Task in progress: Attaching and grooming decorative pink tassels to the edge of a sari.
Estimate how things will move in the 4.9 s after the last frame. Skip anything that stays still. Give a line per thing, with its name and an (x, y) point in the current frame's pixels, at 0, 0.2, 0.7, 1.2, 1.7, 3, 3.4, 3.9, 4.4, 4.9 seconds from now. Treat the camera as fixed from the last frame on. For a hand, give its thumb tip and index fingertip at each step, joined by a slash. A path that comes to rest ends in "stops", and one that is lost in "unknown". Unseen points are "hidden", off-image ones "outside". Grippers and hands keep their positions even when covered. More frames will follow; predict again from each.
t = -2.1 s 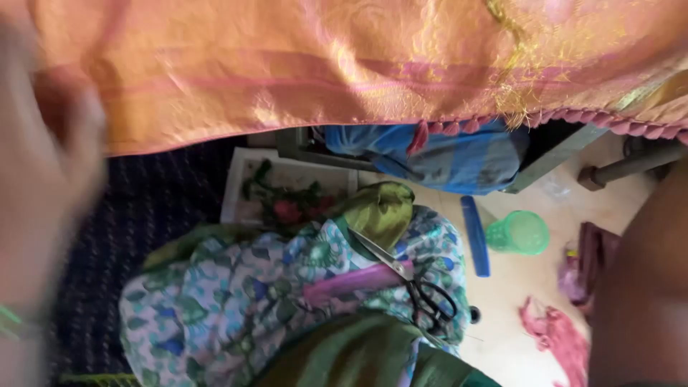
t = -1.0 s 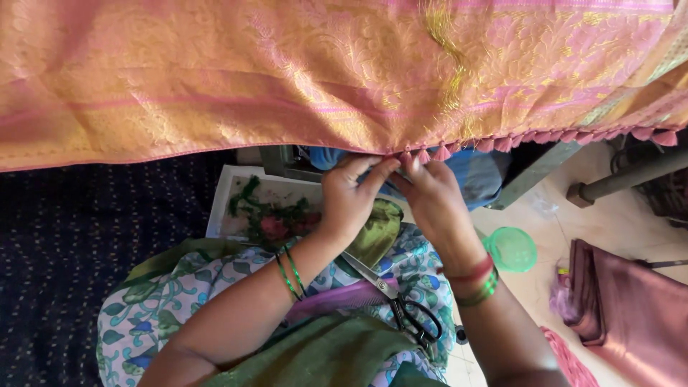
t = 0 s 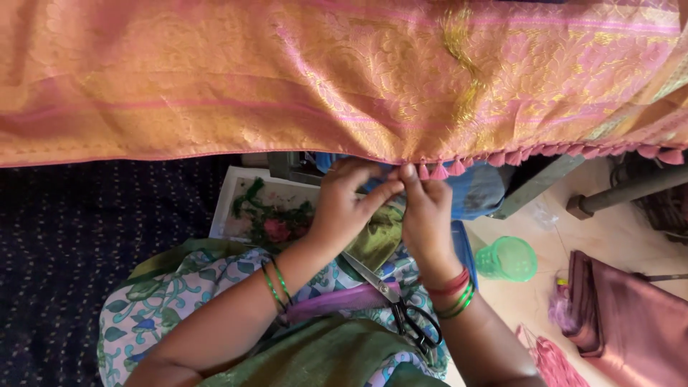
orange and pink silk sari: (344, 77) (345, 79) (353, 71) (344, 74) (340, 75) (321, 87) (316, 86) (308, 93) (307, 93) (314, 90)
pink tassel thread bunch with needle: (396, 174) (395, 190) (398, 184) (398, 185) (391, 189) (397, 182) (395, 182) (392, 181) (392, 178) (395, 171)
left hand: (397, 183)/(387, 172) (400, 167)/(405, 168) (398, 167)/(405, 165) (400, 166)/(404, 168) (399, 170)/(398, 173) (394, 161)/(402, 166) (390, 176)/(397, 175) (393, 161)/(399, 166) (393, 160)/(396, 164) (397, 171)/(392, 175)
right hand: (407, 167)/(395, 171) (409, 174)/(396, 180) (492, 177)/(492, 179) (516, 140)/(514, 147) (537, 34)/(539, 25) (577, 215)/(551, 214) (393, 223)/(373, 175) (426, 248)/(425, 220) (437, 268)/(427, 242) (436, 211)/(433, 192)

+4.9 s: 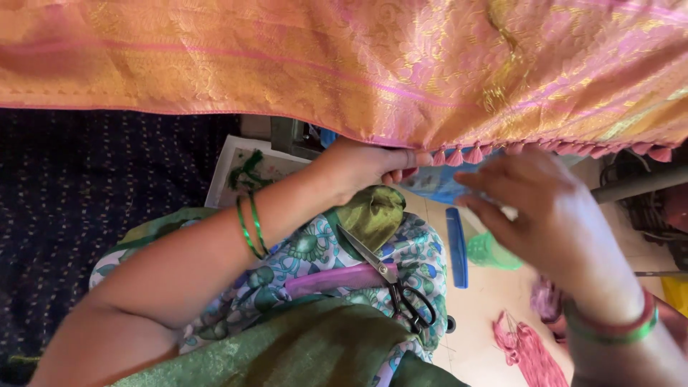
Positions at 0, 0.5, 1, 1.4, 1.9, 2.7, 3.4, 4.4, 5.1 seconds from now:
orange and pink silk sari: (344, 62) (339, 47) (336, 41) (362, 51) (364, 53) (377, 55) (377, 46) (384, 68) (345, 82)
pink tassel thread bunch with needle: (419, 155) (421, 148) (408, 168) (397, 184) (407, 177) (423, 167) hidden (425, 158) (417, 175)
left hand: (422, 154)/(415, 159) (413, 153)/(420, 151) (408, 140)/(413, 128) (413, 153)/(417, 159) (411, 153)/(406, 145) (413, 158)/(416, 153) (411, 150)/(409, 146) (409, 173)/(403, 160) unknown
right hand: (464, 197)/(464, 178) (418, 142)/(400, 132) (413, 120)/(413, 112) (436, 158)/(435, 138) (435, 151)/(417, 142) (432, 157)/(431, 151) (418, 137)/(406, 122) (432, 152)/(427, 156) (435, 157)/(436, 162)

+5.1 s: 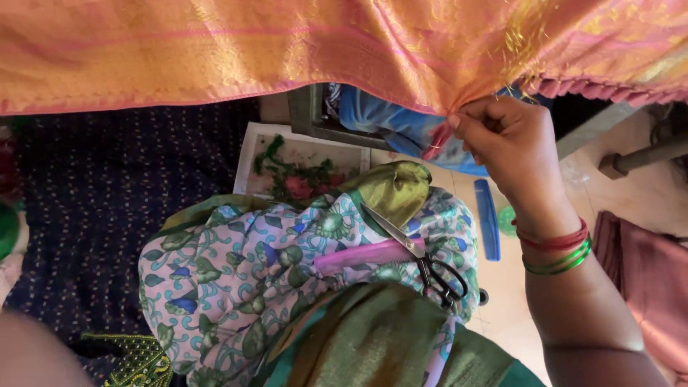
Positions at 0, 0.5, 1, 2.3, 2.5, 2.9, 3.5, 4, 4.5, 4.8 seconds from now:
orange and pink silk sari: (355, 47) (409, 31) (414, 17) (407, 16) (413, 18) (395, 17) (403, 17) (408, 24) (416, 18) (404, 9)
right hand: (456, 120)/(457, 125) (472, 121)/(471, 127) (468, 123)/(469, 128) (463, 129)/(466, 122) (472, 135)/(465, 123) (455, 131)/(450, 108) (458, 123)/(454, 108) (487, 102)/(485, 100) (457, 133)/(459, 126) (473, 123)/(472, 111)

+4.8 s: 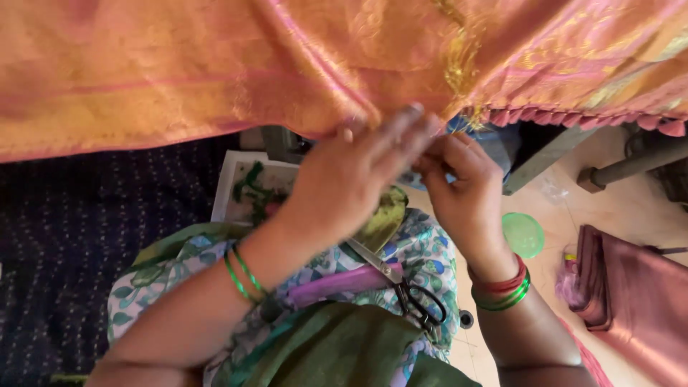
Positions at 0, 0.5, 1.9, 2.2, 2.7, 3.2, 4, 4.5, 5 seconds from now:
orange and pink silk sari: (344, 62) (345, 57) (324, 59) (330, 63) (343, 59) (343, 59) (343, 59) (333, 81) (345, 72)
black-handled scissors: (393, 276) (393, 276) (393, 276) (393, 276) (393, 276) (393, 276) (393, 276) (433, 302) (467, 233)
pink tassel thread bunch with needle: (390, 165) (381, 161) (384, 177) (384, 179) (385, 184) (391, 180) (377, 138) (377, 166) hidden
short gold thread strand: (396, 154) (390, 147) (389, 142) (396, 146) (406, 153) (393, 157) (381, 131) (379, 130) (376, 139)
left hand: (392, 171)/(423, 129) (372, 157)/(376, 147) (384, 151)/(379, 149) (385, 156)/(380, 148) (399, 167)/(394, 159) (371, 133)/(364, 136) (373, 156)/(373, 154) (366, 137)/(373, 139) (357, 148)/(354, 150)
right hand: (421, 160)/(418, 149) (411, 149)/(411, 143) (403, 145)/(404, 129) (407, 149)/(396, 139) (414, 167)/(418, 154) (420, 153)/(428, 152) (406, 262)/(401, 254) (455, 343)/(455, 326) (497, 291)/(501, 284)

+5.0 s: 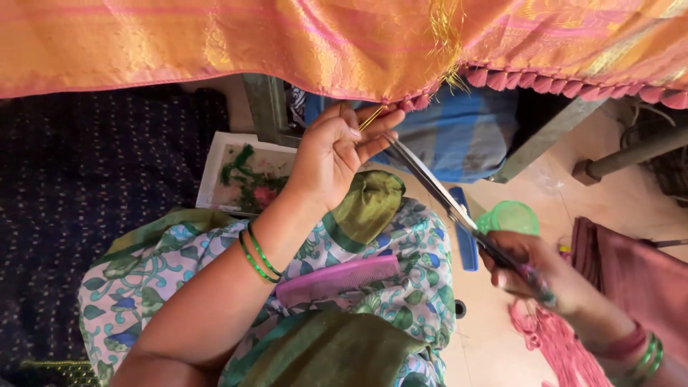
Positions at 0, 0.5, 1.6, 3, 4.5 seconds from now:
orange and pink silk sari: (344, 45) (344, 45) (339, 38) (318, 36) (318, 36)
black-handled scissors: (464, 218) (458, 194) (517, 168) (465, 133) (310, 294)
pink tassel thread bunch with needle: hidden hidden (377, 129) (373, 140) (305, 159)
left hand: (352, 128)/(348, 130) (350, 128)/(344, 131) (390, 112)/(390, 93) (376, 121)/(388, 127) (134, 127)/(145, 106)
right hand: (493, 281)/(497, 274) (495, 254)/(501, 250) (538, 230)/(558, 205) (496, 189)/(517, 149) (321, 162)/(310, 153)

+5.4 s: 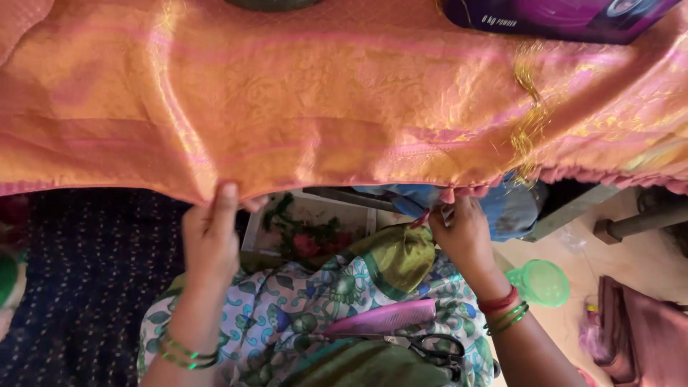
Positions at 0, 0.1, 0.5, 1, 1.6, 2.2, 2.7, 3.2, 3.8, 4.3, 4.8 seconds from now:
orange and pink silk sari: (344, 99) (347, 98) (367, 120) (367, 120) (368, 111) (369, 110) (351, 114) (347, 117) (349, 105) (356, 111) (357, 108)
pink tassel thread bunch with needle: (420, 220) (421, 228) (420, 240) (433, 231) (434, 257) (440, 245) (432, 221) (422, 219) (414, 223) (406, 227) (402, 213)
left hand: (232, 185)/(252, 205) (271, 190)/(286, 188) (417, 252)/(412, 243) (404, 219)/(403, 203) (439, 173)/(452, 177) (434, 184)/(438, 170) (410, 189)/(415, 178) (409, 190)/(416, 188) (408, 187)/(425, 190) (421, 191)/(431, 191) (414, 178)/(419, 193)
right hand: (435, 210)/(445, 197) (431, 215)/(439, 199) (421, 236)/(420, 227) (471, 202)/(472, 204) (440, 234)/(438, 231) (443, 213)/(444, 208) (434, 198)/(429, 195) (427, 193)/(420, 191) (421, 211)/(426, 203) (443, 184)/(454, 161) (432, 198)/(427, 193)

